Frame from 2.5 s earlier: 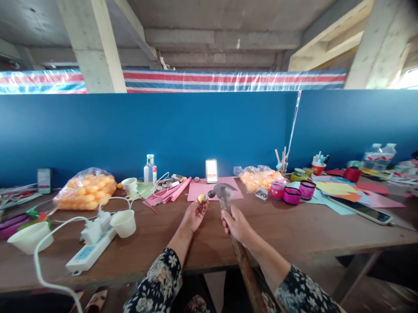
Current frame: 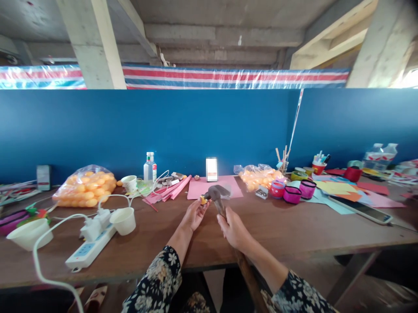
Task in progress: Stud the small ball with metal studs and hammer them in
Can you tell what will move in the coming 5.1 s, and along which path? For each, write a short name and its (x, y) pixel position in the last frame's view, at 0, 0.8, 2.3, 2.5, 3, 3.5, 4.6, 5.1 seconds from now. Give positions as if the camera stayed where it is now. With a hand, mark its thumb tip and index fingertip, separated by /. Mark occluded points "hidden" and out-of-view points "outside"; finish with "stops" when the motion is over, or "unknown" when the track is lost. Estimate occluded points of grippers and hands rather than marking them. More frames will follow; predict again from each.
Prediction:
claw hammer with wooden handle: (235, 243) (238, 242) (281, 232) (289, 230) (294, 228) (293, 222) stops
right hand: (219, 216)/(222, 219) (219, 214)/(222, 218) (254, 214)/(253, 212) (262, 214)/(261, 210) (264, 212)/(263, 207) (257, 200)/(255, 195) (224, 194)/(226, 194) (222, 190)/(221, 192)

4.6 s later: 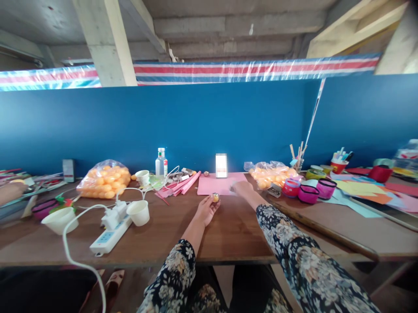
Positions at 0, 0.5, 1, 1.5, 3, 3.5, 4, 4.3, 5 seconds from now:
right hand: (235, 191)/(236, 191) (233, 186)/(231, 188) (226, 197)/(225, 198) (224, 199)/(223, 200) stops

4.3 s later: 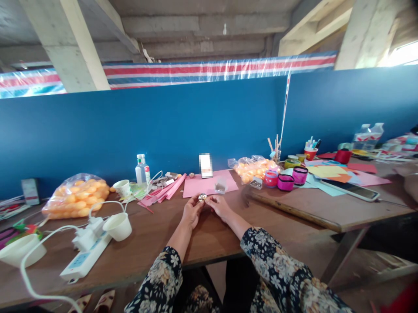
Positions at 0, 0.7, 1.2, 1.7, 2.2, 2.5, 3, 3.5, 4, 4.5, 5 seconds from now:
right hand: (206, 200)/(207, 203) (207, 200)/(208, 203) (206, 200)/(207, 203) (206, 200)/(207, 203) (206, 200)/(208, 202) (206, 200)/(208, 202) (206, 200)/(208, 202) (208, 198)/(208, 196) stops

